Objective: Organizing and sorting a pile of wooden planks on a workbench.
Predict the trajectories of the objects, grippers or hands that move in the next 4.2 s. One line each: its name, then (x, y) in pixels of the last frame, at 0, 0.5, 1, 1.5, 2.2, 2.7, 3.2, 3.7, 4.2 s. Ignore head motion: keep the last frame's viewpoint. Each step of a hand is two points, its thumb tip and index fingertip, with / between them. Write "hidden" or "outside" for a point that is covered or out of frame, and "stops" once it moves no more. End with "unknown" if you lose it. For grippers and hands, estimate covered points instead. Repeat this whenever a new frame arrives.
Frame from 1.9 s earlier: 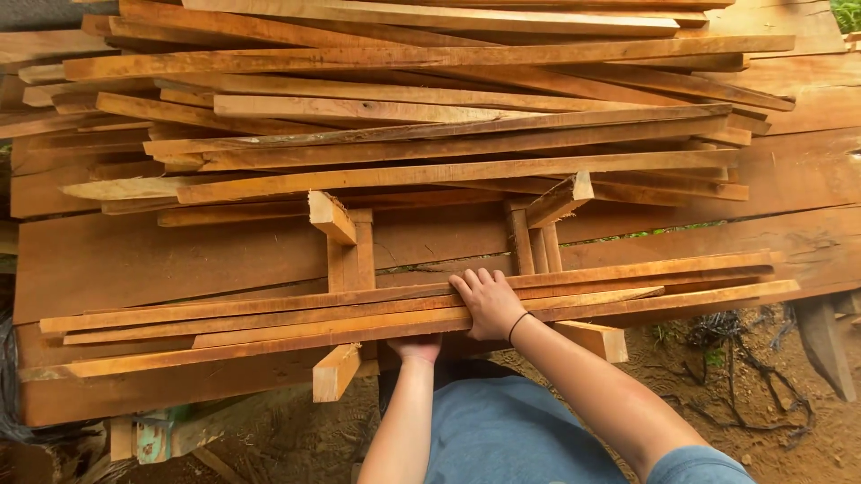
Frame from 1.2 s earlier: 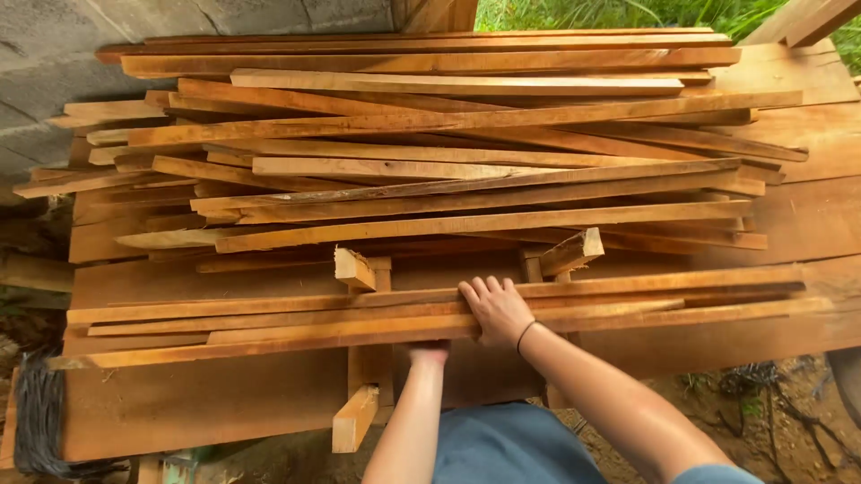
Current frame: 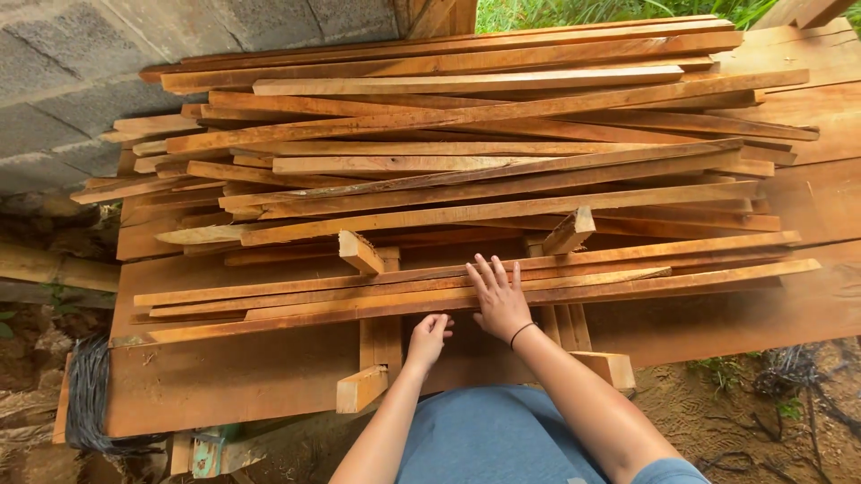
long slat with pointed end: hidden (458, 304) (448, 308) (453, 338) (458, 351) stops
left hand: (445, 317)/(450, 319) (429, 338)/(415, 309) (427, 343)/(410, 310) (425, 342)/(412, 315) (436, 358)/(420, 343) (430, 366)/(420, 353) (424, 339)/(418, 343) (426, 339)/(409, 316) (428, 338)/(407, 314)
right hand: (479, 317)/(471, 265) (483, 352)/(481, 307) (486, 349)/(493, 304) (494, 341)/(504, 302) (492, 351)/(505, 336) (497, 359)/(499, 343) (488, 332)/(507, 341) (494, 331)/(504, 304) (490, 332)/(504, 303)

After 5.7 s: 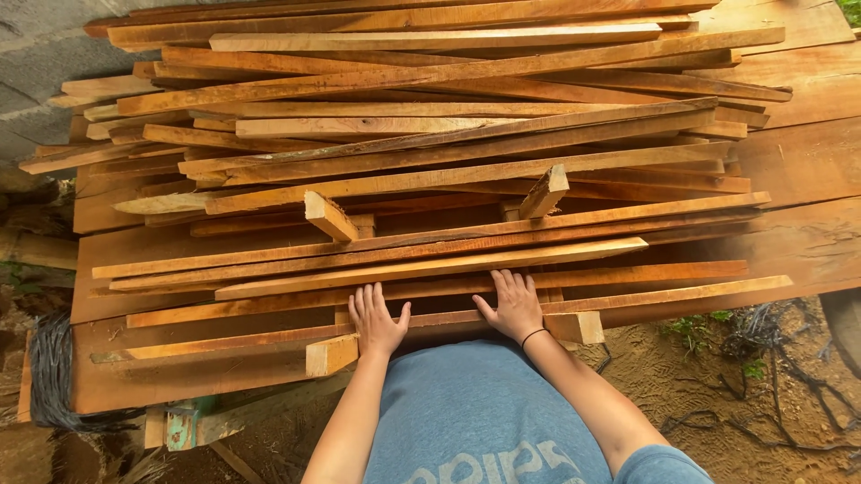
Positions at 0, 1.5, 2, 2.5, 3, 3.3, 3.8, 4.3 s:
orange wooden slat: (439, 288) (443, 295) (443, 302) (444, 308) stops
short wooden slat: (432, 266) (432, 266) (432, 266) (432, 266) (432, 266) (429, 262) (436, 279) (439, 283)
left hand: (408, 305)/(379, 286) (404, 305)/(390, 294) (414, 310)/(395, 296) (420, 324)/(403, 305) (428, 323)/(410, 295) (413, 302)/(394, 268) (414, 310)/(392, 282) (410, 303)/(391, 282)
right hand: (476, 299)/(494, 273) (477, 298)/(488, 278) (472, 306)/(488, 287) (469, 305)/(487, 299) (468, 307)/(477, 285) (469, 294)/(483, 256) (473, 301)/(488, 271) (474, 297)/(489, 270)

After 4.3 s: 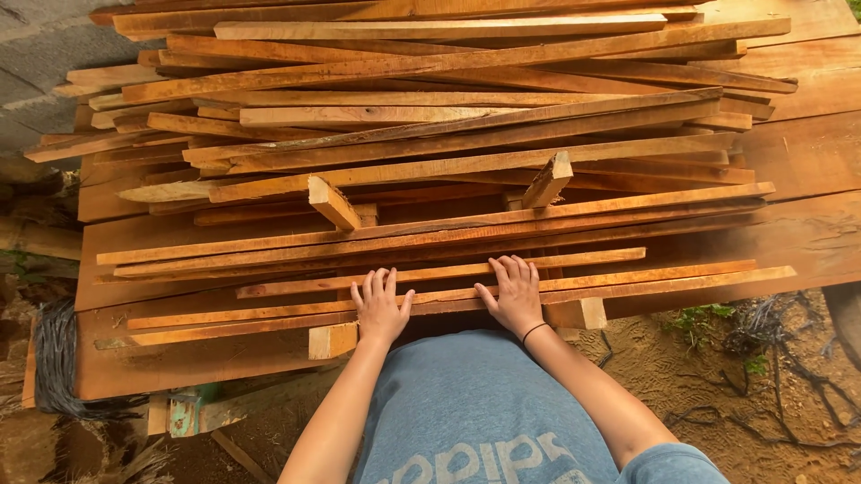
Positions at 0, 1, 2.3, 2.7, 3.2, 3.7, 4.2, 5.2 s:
long speckled wooden slat: hidden hidden (431, 259) (428, 256) (429, 267) (432, 271) (440, 273) (444, 275)
left hand: (412, 292)/(393, 271) (420, 284)/(406, 265) (414, 260)/(391, 252) (412, 281)/(396, 263) (409, 274)/(382, 253) (408, 280)/(391, 267) (414, 281)/(399, 270) (418, 287)/(404, 273)
right hand: (476, 286)/(492, 259) (471, 280)/(481, 259) (473, 254)/(491, 241) (462, 285)/(487, 254) (466, 268)/(486, 242) (471, 273)/(485, 258) (469, 277)/(481, 262) (469, 289)/(482, 263)

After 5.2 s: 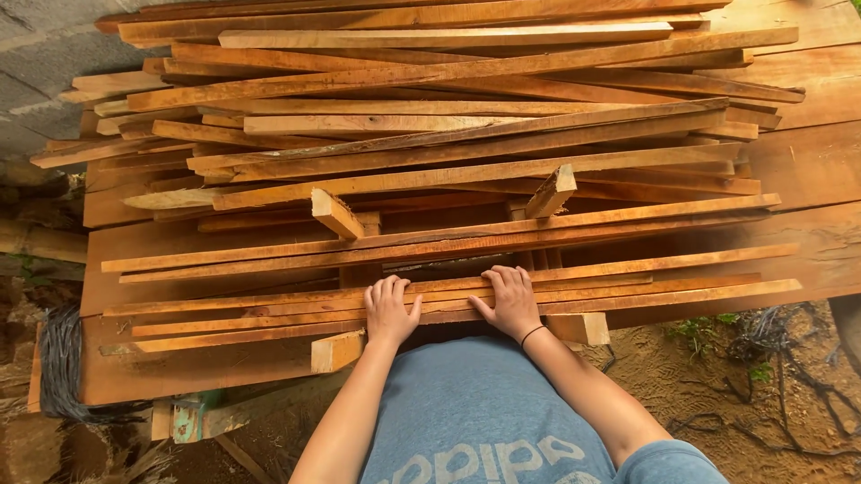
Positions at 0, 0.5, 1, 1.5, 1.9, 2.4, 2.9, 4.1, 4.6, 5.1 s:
long reddish wooden slat: (443, 247) (443, 247) (441, 248) (447, 269) (450, 320) (452, 311) (443, 314) (450, 318) (450, 318) (453, 311)
left hand: (420, 297)/(406, 282) (423, 295)/(404, 284) (415, 278)/(404, 249) (412, 284)/(408, 271) (407, 338)/(404, 321) (412, 334)/(413, 315) (412, 334)/(414, 307) (431, 309)/(417, 294) (418, 288)/(410, 285) (419, 331)/(421, 308)
right hand: (472, 299)/(485, 274) (465, 305)/(482, 274) (470, 278)/(477, 242) (482, 277)/(483, 262) (490, 325)/(490, 308) (492, 325)/(488, 307) (493, 325)/(492, 304) (465, 299)/(473, 284) (464, 289)/(469, 279) (474, 326)/(466, 305)

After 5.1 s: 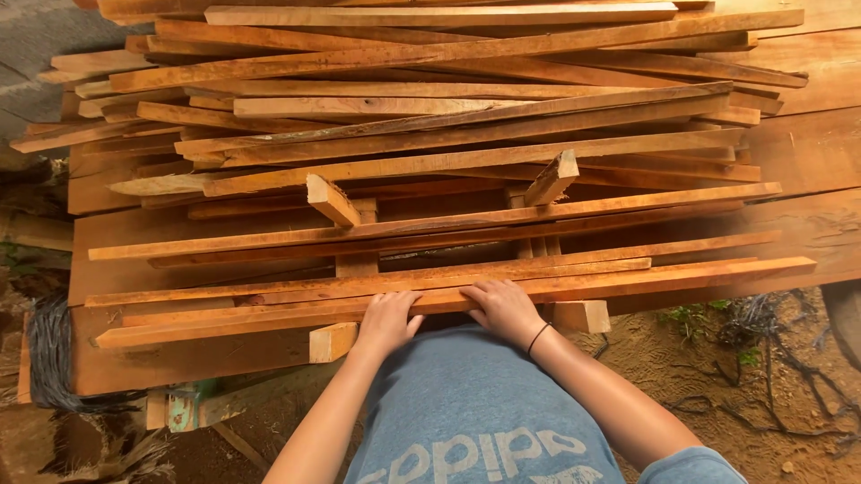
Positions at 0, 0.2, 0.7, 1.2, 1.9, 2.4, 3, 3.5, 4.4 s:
dark tapered wooden slat: (445, 241) (445, 241) (445, 241) (445, 241) (442, 256) (440, 258) (443, 257) (442, 253) (450, 290)
left hand: (418, 318)/(419, 295) (425, 318)/(421, 293) (418, 319)/(421, 300) (423, 276)/(417, 273) (420, 269)/(399, 247) (408, 269)/(398, 257) (413, 269)/(399, 253) (416, 269)/(399, 252) (426, 305)/(406, 288)
right hand: (473, 313)/(465, 292) (475, 314)/(470, 288) (473, 313)/(470, 298) (463, 271)/(471, 263) (464, 264)/(481, 240) (460, 267)/(484, 249) (462, 268)/(484, 245) (465, 266)/(484, 243) (468, 308)/(481, 282)

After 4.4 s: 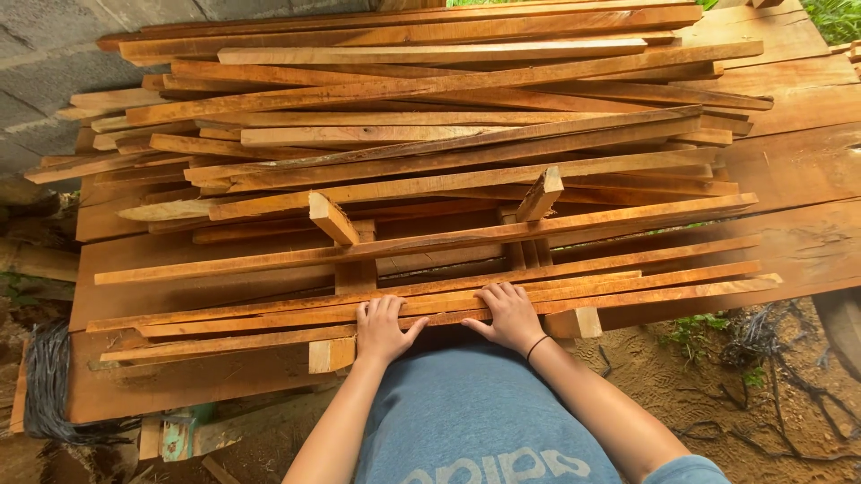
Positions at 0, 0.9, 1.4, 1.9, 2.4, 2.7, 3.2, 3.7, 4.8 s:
long golden wooden slat: (428, 241) (425, 243) (423, 247) (428, 273) (430, 275) (430, 275) (430, 275) (432, 282) (437, 289)
left hand: (423, 320)/(404, 305) (410, 284)/(391, 252) (405, 286)/(391, 257) (408, 284)/(392, 258) (406, 286)/(397, 277) (406, 286)/(395, 276) (400, 278)/(394, 276) (401, 280)/(401, 278) (416, 288)/(407, 290)
right hand: (465, 321)/(477, 296) (463, 278)/(477, 239) (463, 275)/(487, 235) (469, 269)/(485, 246) (468, 273)/(480, 266) (464, 274)/(482, 267) (461, 269)/(480, 265) (468, 274)/(483, 265) (458, 296)/(475, 280)

